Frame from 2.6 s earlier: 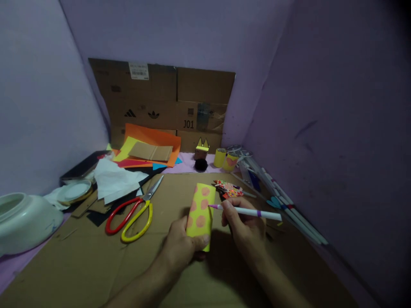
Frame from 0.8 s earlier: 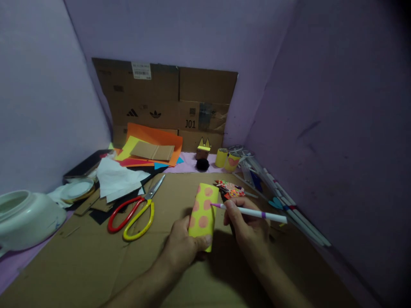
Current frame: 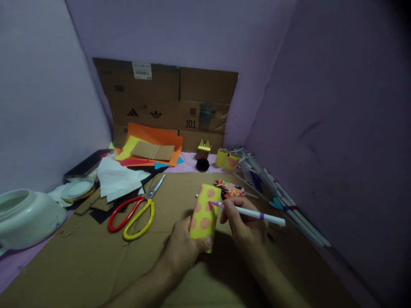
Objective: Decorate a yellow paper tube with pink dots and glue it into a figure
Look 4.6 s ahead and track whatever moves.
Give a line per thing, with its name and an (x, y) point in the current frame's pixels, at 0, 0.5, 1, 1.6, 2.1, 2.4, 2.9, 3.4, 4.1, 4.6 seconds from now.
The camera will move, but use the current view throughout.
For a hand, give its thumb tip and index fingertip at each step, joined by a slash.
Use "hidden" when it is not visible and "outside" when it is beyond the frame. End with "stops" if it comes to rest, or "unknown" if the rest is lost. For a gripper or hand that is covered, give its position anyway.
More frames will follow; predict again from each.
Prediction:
white marker with pink tip: (249, 213) (245, 215) (244, 215) (247, 213) (255, 214) (250, 214) (245, 215) (246, 214) (250, 214) (257, 210)
right hand: (224, 201)/(223, 210) (221, 203)/(219, 211) (220, 205)/(219, 216) (225, 202)/(224, 217) (230, 202)/(227, 211) (227, 202)/(225, 212) (222, 205)/(219, 214) (222, 205)/(221, 214) (225, 204)/(223, 214) (234, 197)/(230, 203)

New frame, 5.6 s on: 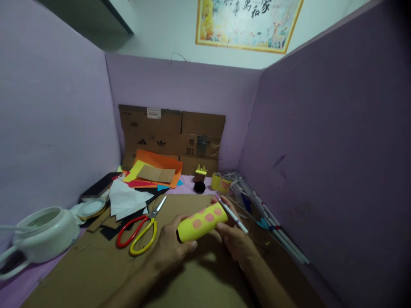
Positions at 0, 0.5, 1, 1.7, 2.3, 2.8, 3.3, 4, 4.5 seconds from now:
long yellow tube with pink dots: (202, 222) (196, 223) (196, 219) (199, 221) (178, 212) stops
white marker with pink tip: (232, 215) (229, 221) (229, 215) (227, 212) (218, 232) (194, 218) (194, 218) (194, 218) (195, 226)
short yellow tube with pink heart: (226, 184) (226, 184) (226, 184) (226, 184) (226, 184) (226, 184) (223, 183) (228, 201) (223, 236)
left hand: (195, 242)/(193, 220) (176, 232)/(185, 215) (181, 230)/(180, 213) (186, 224)/(185, 220) (173, 211)/(167, 211) unknown
right hand: (217, 224)/(217, 201) (209, 230)/(213, 210) (210, 226)/(214, 209) (213, 220)/(218, 203) (208, 231)/(203, 221) (223, 193)/(219, 184) (220, 183)/(225, 174) (225, 195)/(223, 183) (212, 219)/(210, 218)

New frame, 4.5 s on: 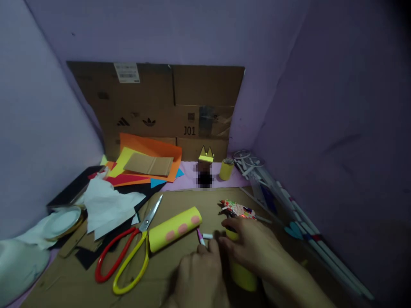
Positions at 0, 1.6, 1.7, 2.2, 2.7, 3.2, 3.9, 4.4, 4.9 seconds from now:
white marker with pink tip: (201, 239) (176, 303) (174, 302) (173, 298) (176, 292) (179, 290) (194, 299) (192, 299) (189, 290)
small white marker cap: (207, 236) (216, 258) (217, 262) (216, 264) (224, 257) (236, 260) (223, 268) (218, 275) (203, 283)
short yellow tube with pink heart: (241, 261) outside stops
left hand: (211, 279)/(216, 253) outside outside/(177, 307) outside/(175, 307) outside/(175, 298) outside/(177, 299) outside outside outside/(188, 300)
right hand: (225, 236)/(221, 230) (219, 261)/(214, 254) (219, 260)/(210, 256) (220, 261)/(208, 250) (225, 255)/(213, 248) (241, 261)/(231, 251) (226, 262)/(221, 258) (226, 263)/(215, 269) (208, 276)/(200, 273)

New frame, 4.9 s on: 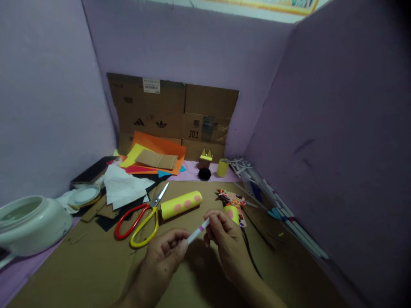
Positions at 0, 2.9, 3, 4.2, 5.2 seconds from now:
short yellow tube with pink heart: (232, 216) hidden hidden (198, 220) (265, 197)
short plain yellow tube: (223, 168) (259, 264) (241, 264) (219, 203) (219, 203)
right hand: (211, 213)/(203, 220) (259, 279)/(245, 238) (244, 281)/(230, 239) (229, 214)/(239, 187) (268, 194)/(256, 183)

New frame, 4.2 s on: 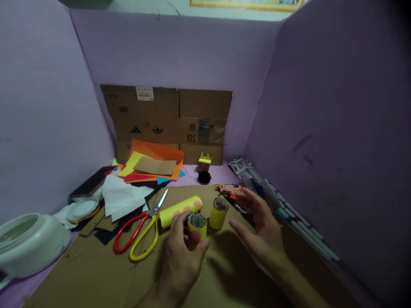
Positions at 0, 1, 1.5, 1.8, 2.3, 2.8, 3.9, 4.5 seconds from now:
short yellow tube with pink heart: (197, 229) (263, 202) (247, 216) (236, 226) (217, 243) (220, 251) (206, 223) (208, 225)
cardboard animal head with yellow ears: (204, 163) (204, 163) (205, 162) (199, 148) (194, 201) (209, 218) (201, 181) (204, 188)
left hand: (202, 237)/(191, 212) (196, 158)/(193, 154) (207, 152)/(206, 151) (204, 146)/(202, 145) (201, 207)/(189, 189) (219, 229)/(207, 195) (206, 191)/(200, 173) (211, 201)/(205, 178)
right hand: (230, 220)/(238, 191) (268, 198)/(256, 186) unknown

